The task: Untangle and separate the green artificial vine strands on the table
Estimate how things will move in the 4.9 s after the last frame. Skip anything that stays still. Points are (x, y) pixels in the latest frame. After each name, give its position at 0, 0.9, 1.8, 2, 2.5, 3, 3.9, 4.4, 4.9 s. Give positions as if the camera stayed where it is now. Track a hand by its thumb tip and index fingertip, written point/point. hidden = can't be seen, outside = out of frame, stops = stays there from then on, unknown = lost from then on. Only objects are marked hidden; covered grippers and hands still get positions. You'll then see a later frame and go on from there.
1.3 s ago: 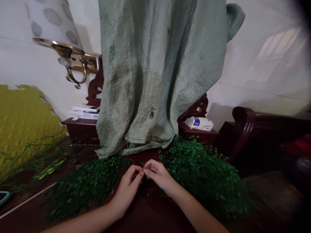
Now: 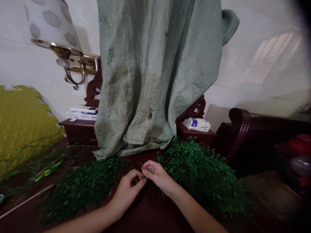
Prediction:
left hand: (146, 178)/(144, 182) (144, 179)/(147, 178) (144, 176)/(146, 174) (143, 173)/(145, 175) (142, 173)/(143, 182) (142, 174)/(144, 177) (144, 174)/(145, 175) (144, 173)/(145, 178) (141, 175)/(142, 175)
right hand: (140, 172)/(143, 170) (143, 171)/(144, 170) (143, 170)/(145, 169) (142, 171)/(145, 169) (141, 175)/(143, 172) (145, 178)/(144, 172) (144, 175)/(144, 170) (144, 179)/(144, 170) (142, 177)/(144, 169)

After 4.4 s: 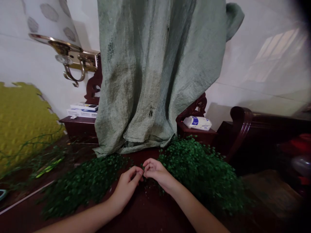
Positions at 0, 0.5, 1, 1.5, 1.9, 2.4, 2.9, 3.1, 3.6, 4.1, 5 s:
small green vine sprig: (144, 173) (143, 171) (143, 170) (143, 170) (143, 168) (144, 169) (145, 170) (146, 171) (144, 170) (145, 168) (145, 166)
left hand: (144, 170)/(145, 175) (141, 173)/(142, 172) (146, 175)/(145, 174) (142, 169)/(142, 179) (143, 169)/(144, 170) (145, 171)/(143, 177) (145, 172)/(144, 177) (145, 172)/(144, 177) (143, 172)/(143, 177) (141, 171)/(142, 171) (144, 187)/(147, 187)
right hand: (145, 176)/(144, 167) (142, 174)/(144, 166) (144, 171)/(147, 164) (144, 173)/(147, 164) (143, 172)/(148, 165) (142, 173)/(147, 167) (145, 174)/(147, 168) (146, 174)/(147, 168) (147, 173)/(143, 169) (146, 170)/(146, 163) (145, 180)/(144, 181)

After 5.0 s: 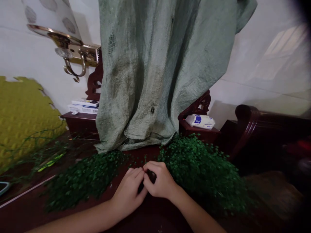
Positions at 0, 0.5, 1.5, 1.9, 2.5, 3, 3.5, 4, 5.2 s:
small green vine sprig: (145, 163) (144, 164) (157, 158) (160, 157) (170, 152) (158, 160) (149, 166) hidden (146, 169)
left hand: (144, 184)/(147, 184) (143, 187)/(146, 187) (155, 203)/(164, 187) (155, 197)/(161, 178) (156, 176)/(157, 163) (138, 169)/(144, 158) (143, 182)/(151, 173) (143, 175)/(144, 166) (138, 170)/(140, 177)
right hand: (145, 177)/(145, 179) (144, 181)/(147, 181) (157, 151)/(153, 157) (161, 148)/(157, 154) (178, 143)/(168, 147) (154, 154)/(152, 152) (142, 166)/(139, 166) (157, 154)/(135, 159) (143, 175)/(141, 172)

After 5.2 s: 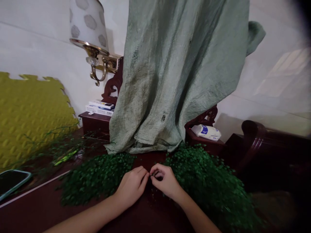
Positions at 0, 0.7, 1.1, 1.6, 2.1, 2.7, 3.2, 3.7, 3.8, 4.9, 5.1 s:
right hand: (152, 179)/(150, 176) (151, 173)/(150, 172) (151, 175)/(151, 173) (150, 174)/(150, 172) (151, 173)/(151, 172) (153, 174)/(149, 172) (151, 176)/(151, 172) (153, 177)/(150, 173) (153, 177)/(150, 174) (152, 180)/(147, 170) (152, 181)/(147, 171)

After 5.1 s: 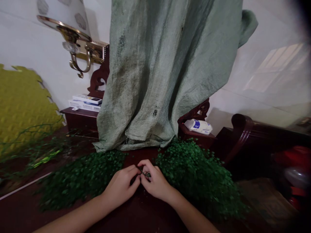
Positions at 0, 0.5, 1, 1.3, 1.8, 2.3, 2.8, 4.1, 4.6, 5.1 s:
small green vine sprig: (146, 174) (147, 174) (148, 172) (147, 170) (149, 171) (148, 175) (147, 178) (154, 168) (150, 167) (142, 164)
left hand: (138, 176)/(142, 179) (138, 175)/(140, 180) (134, 171)/(139, 171) (132, 169)/(137, 170) (137, 169)/(138, 173) (138, 171)/(138, 175) (139, 176)/(139, 182) (132, 167)/(137, 166) (133, 170)/(138, 169) (140, 171)/(143, 166)
right hand: (143, 177)/(138, 167) (143, 177)/(137, 171) (142, 175)/(139, 165) (147, 174)/(140, 163) (142, 175)/(141, 168) (142, 175)/(139, 176) (144, 178)/(143, 182) (147, 166)/(145, 167) (152, 170)/(142, 158) (146, 170)/(142, 153)

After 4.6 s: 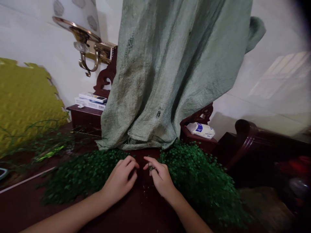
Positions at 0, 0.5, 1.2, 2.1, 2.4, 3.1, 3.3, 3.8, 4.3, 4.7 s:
small green vine sprig: (151, 168) (144, 164) (140, 168) (136, 166) (138, 168) stops
left hand: (134, 170)/(139, 169) (141, 171)/(144, 167) (140, 170)/(137, 174) (141, 171)/(143, 173) (141, 174)/(140, 178) (142, 175)/(141, 179) (141, 174)/(141, 179) (142, 173)/(142, 177) (141, 175)/(141, 179) (141, 176)/(141, 180)
right hand: (153, 171)/(143, 159) (147, 170)/(144, 153) (142, 174)/(139, 166) (146, 170)/(139, 168) (145, 172)/(139, 172) (146, 172)/(138, 171) (146, 175)/(138, 171) (145, 175)/(142, 178) stops

